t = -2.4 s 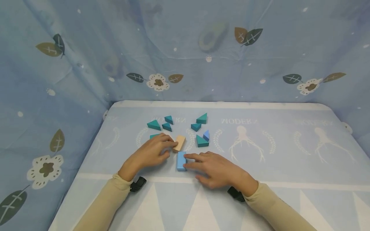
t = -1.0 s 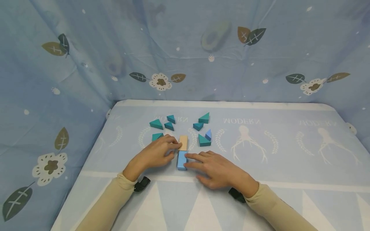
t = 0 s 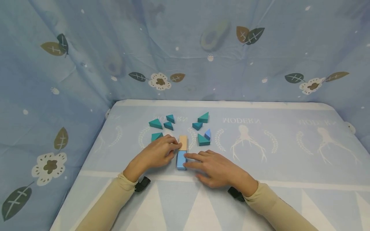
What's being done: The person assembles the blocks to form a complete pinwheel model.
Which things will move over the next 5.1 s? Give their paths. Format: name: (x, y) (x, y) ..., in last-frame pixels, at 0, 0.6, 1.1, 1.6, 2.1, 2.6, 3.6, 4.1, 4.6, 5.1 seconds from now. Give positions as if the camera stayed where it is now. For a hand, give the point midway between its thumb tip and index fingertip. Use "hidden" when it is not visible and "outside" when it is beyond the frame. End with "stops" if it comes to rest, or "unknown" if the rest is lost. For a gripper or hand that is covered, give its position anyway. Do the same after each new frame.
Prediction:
small periwinkle blue triangular block: (208, 134) (208, 134) (208, 135) (206, 133) (203, 131) (199, 129) (192, 133) (191, 132) (189, 132) (186, 131)
left hand: (176, 149) (175, 147) (180, 162) stops
right hand: (188, 171) (199, 149) (209, 139) (208, 139) (207, 136) (200, 136) (194, 139) (194, 138) (192, 138) (189, 137)

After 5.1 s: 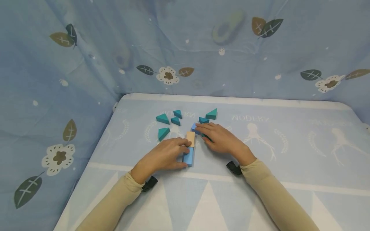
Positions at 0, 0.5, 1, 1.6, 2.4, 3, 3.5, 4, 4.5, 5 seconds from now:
right hand: (197, 134) (195, 133) (194, 134) (193, 135) (193, 136) (193, 136) (197, 130) (205, 129) (206, 137) (206, 143)

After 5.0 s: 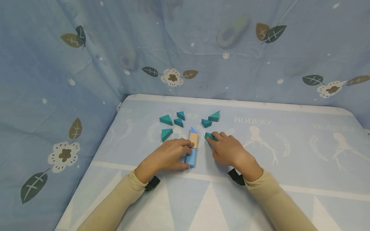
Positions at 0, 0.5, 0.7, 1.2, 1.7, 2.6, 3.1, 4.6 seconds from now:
large teal triangular block: (209, 137) (209, 141) (207, 140) (208, 139) (206, 137) (200, 128) (199, 127) hidden
right hand: (209, 145) (208, 144) (207, 144) (210, 146) (209, 144) (202, 134) (201, 132) unknown

